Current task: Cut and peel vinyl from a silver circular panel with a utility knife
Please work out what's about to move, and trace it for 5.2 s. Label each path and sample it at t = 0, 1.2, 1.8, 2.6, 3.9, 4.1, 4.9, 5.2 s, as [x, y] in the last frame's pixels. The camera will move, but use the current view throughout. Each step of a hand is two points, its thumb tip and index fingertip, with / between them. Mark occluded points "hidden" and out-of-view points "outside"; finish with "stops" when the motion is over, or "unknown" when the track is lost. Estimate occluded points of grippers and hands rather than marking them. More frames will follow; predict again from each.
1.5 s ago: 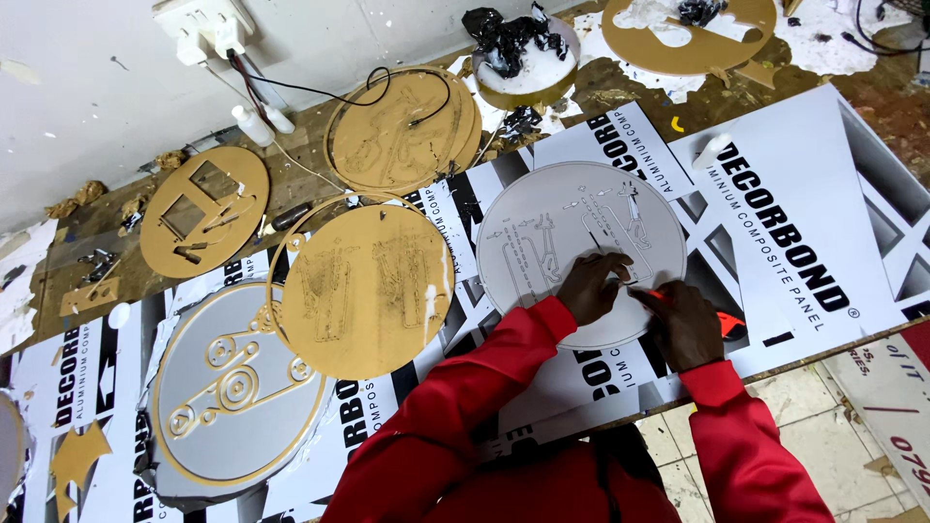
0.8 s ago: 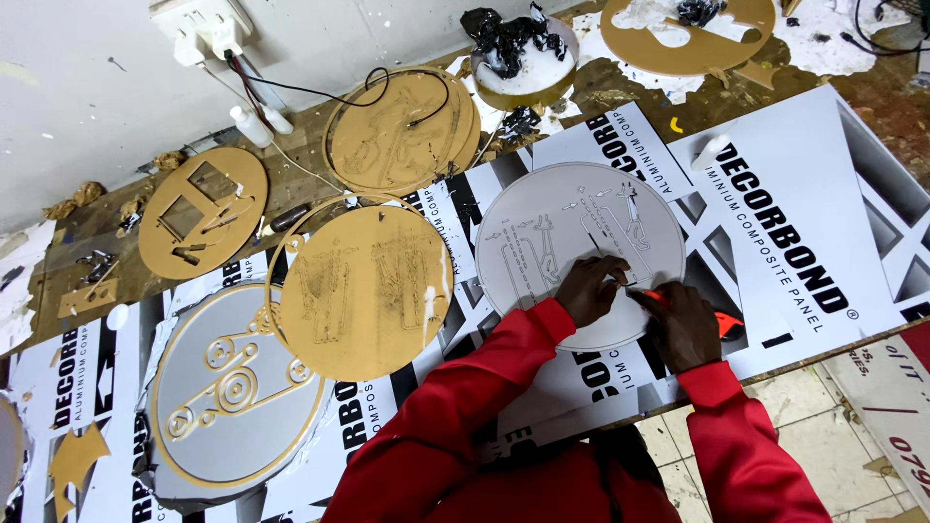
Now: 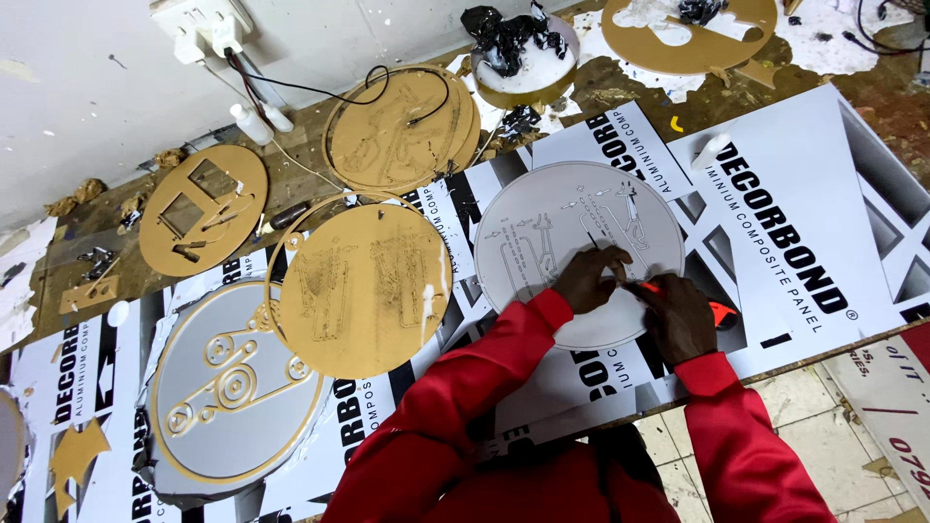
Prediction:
orange utility knife: [680, 302] [657, 269] [668, 276] [662, 270] stops
left hand: [619, 278]/[632, 263] [661, 189]/[677, 176] [565, 188]/[574, 186] [470, 175]/[483, 145] [486, 177]/[481, 159] [480, 163]/[476, 148] [478, 176]/[483, 151] [488, 175]/[480, 147]
right hand: [643, 313]/[636, 286] [657, 270]/[633, 252] [658, 276]/[644, 255] [656, 265]/[647, 249] [653, 266]/[647, 248] [652, 268]/[649, 248] [642, 258]/[661, 250] [641, 263]/[654, 255]

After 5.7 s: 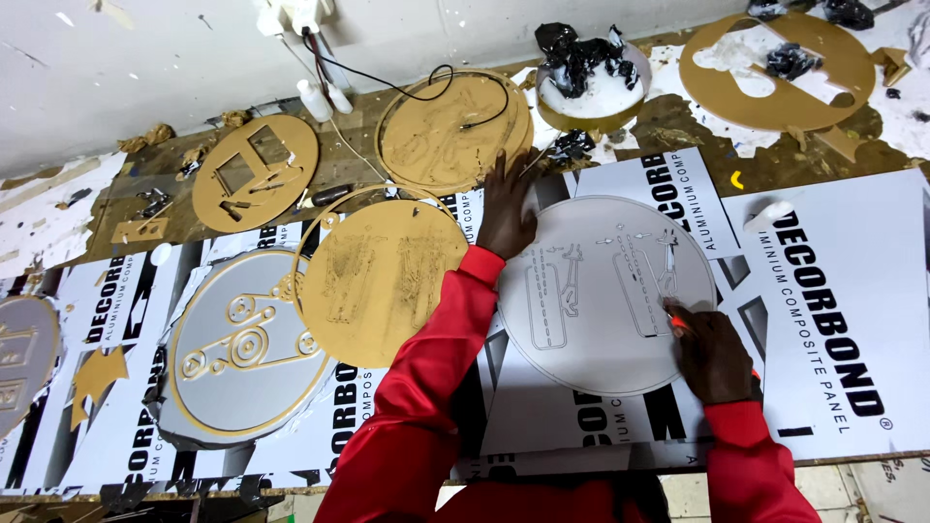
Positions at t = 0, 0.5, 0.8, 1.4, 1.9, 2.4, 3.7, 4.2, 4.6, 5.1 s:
orange utility knife: [687, 330] [685, 331] [687, 331] [686, 331] [686, 331] [685, 330] [708, 374] stops
left hand: [533, 211]/[541, 163] [513, 199]/[504, 172] [515, 211]/[512, 174] [505, 199]/[510, 177] [528, 192]/[514, 170] [517, 206]/[524, 176] [629, 330]/[661, 315] [631, 331]/[662, 326] [635, 334]/[668, 324] [657, 329]/[673, 323]
right hand: [674, 327]/[675, 309] [666, 327]/[674, 313] [669, 327]/[679, 312] [673, 328]/[676, 312] [667, 326]/[676, 316] [664, 329]/[676, 314] [662, 363]/[652, 341] [658, 367]/[652, 342] [670, 370]/[665, 330] [674, 375]/[671, 339]

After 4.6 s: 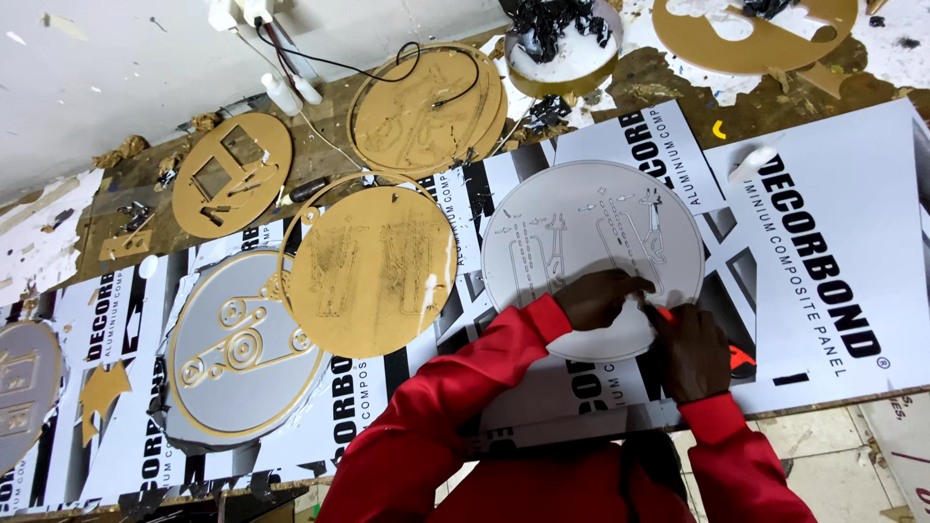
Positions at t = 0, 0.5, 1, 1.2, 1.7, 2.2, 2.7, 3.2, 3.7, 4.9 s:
left hand: [624, 300]/[655, 287] [645, 293]/[660, 286] [644, 254]/[648, 255] [619, 224]/[624, 215] [616, 231]/[631, 216] [654, 261]/[673, 248] [657, 236]/[669, 232] [646, 205]/[652, 200] [658, 173]/[667, 166] [635, 172]/[638, 166]
right hand: [662, 333]/[653, 293] [665, 338]/[659, 302] [664, 329]/[657, 306] [666, 322]/[660, 301] [659, 319]/[659, 294] [671, 312]/[687, 283] [668, 293]/[670, 285] [662, 316]/[663, 291] [663, 305]/[677, 287] [656, 313]/[664, 293]

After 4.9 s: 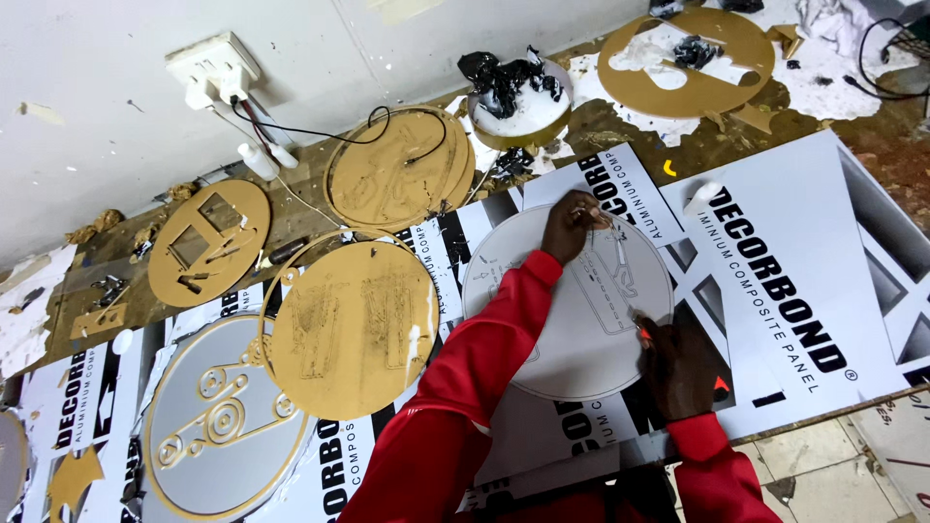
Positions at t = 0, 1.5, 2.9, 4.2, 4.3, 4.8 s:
orange utility knife: [668, 352] [669, 355] [657, 345] [620, 260] stops
left hand: [599, 208]/[600, 202] [593, 204]/[599, 201] [448, 205]/[449, 190] [563, 244]/[564, 214] [565, 238]/[566, 217] [563, 246]/[572, 222]
right hand: [634, 339]/[640, 320] [651, 341]/[636, 313] [639, 342]/[633, 311] [593, 264]/[584, 241] stops

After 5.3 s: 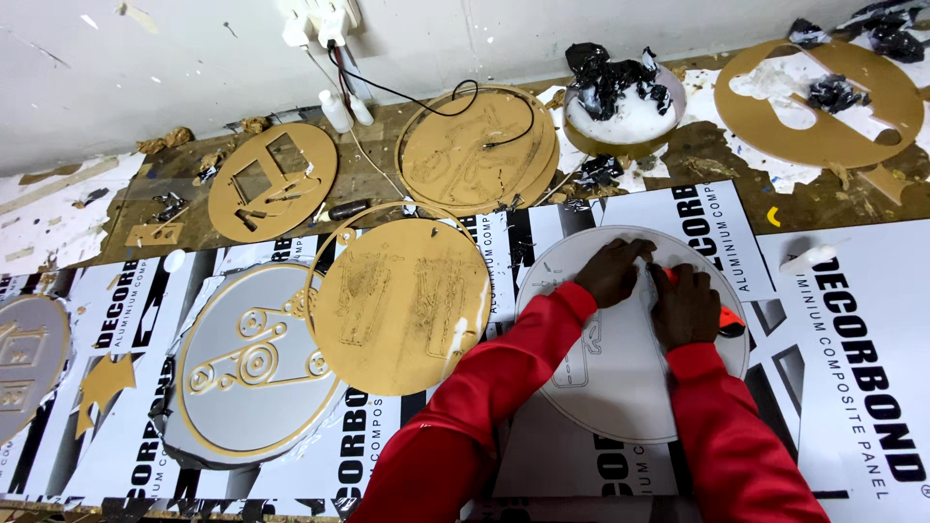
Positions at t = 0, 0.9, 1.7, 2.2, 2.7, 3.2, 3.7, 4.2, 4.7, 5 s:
orange utility knife: [692, 296] [691, 294] [699, 309] [695, 306] [689, 303] [694, 304] [696, 303] [695, 302] [703, 329] [718, 355]
left hand: [637, 267]/[656, 248] [542, 222]/[533, 181] [624, 273]/[644, 252] [624, 278]/[649, 261] [625, 275]/[640, 259] [634, 273]/[655, 255] [591, 217]/[600, 222] [513, 213]/[521, 186] [496, 215]/[506, 192] [612, 279]/[630, 267]
right hand: [662, 300]/[656, 265] [665, 293]/[654, 260] [661, 311]/[647, 283] [661, 311]/[648, 281] [657, 314]/[643, 273] [666, 305]/[657, 271] [668, 299]/[659, 269] [666, 295]/[657, 273] [684, 314]/[685, 303] [680, 347]/[671, 325]

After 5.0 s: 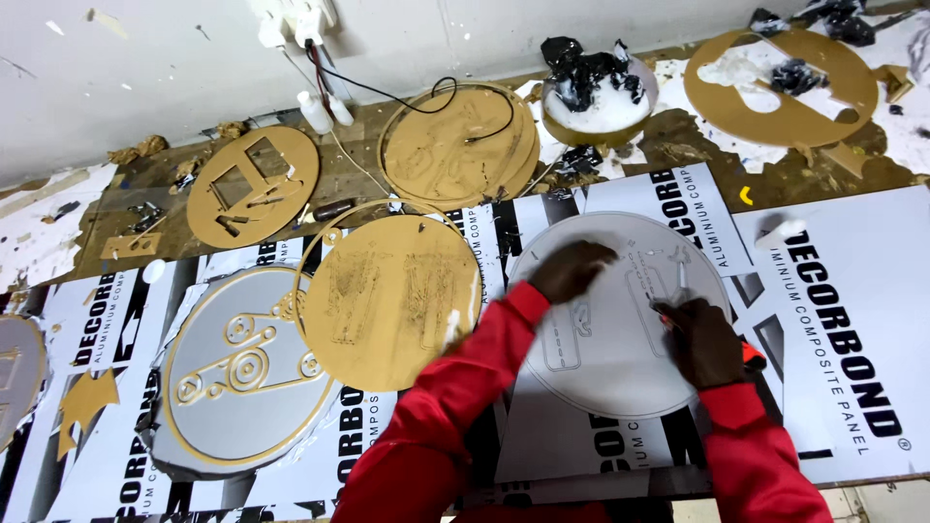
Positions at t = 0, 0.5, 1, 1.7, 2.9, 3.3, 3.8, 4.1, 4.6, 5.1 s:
orange utility knife: [706, 336] [705, 331] [711, 330] [710, 332] [702, 332] [704, 328] [705, 327] [703, 328] [696, 325] [682, 326]
left hand: [601, 267]/[618, 255] [637, 293]/[649, 269] [636, 297]/[657, 279] [634, 299]/[660, 281] [567, 224]/[573, 205] [515, 218]/[511, 217] [606, 277]/[629, 260] [627, 299]/[656, 280] [627, 303]/[655, 286] [630, 293]/[633, 264]
right hand: [670, 330]/[660, 310] [662, 332]/[654, 306] [671, 334]/[659, 313] [667, 330]/[657, 309] [672, 338]/[653, 300] [667, 327]/[652, 300] [667, 330]/[653, 301] [666, 325]/[653, 297] [662, 330]/[655, 297] [651, 335]/[634, 303]

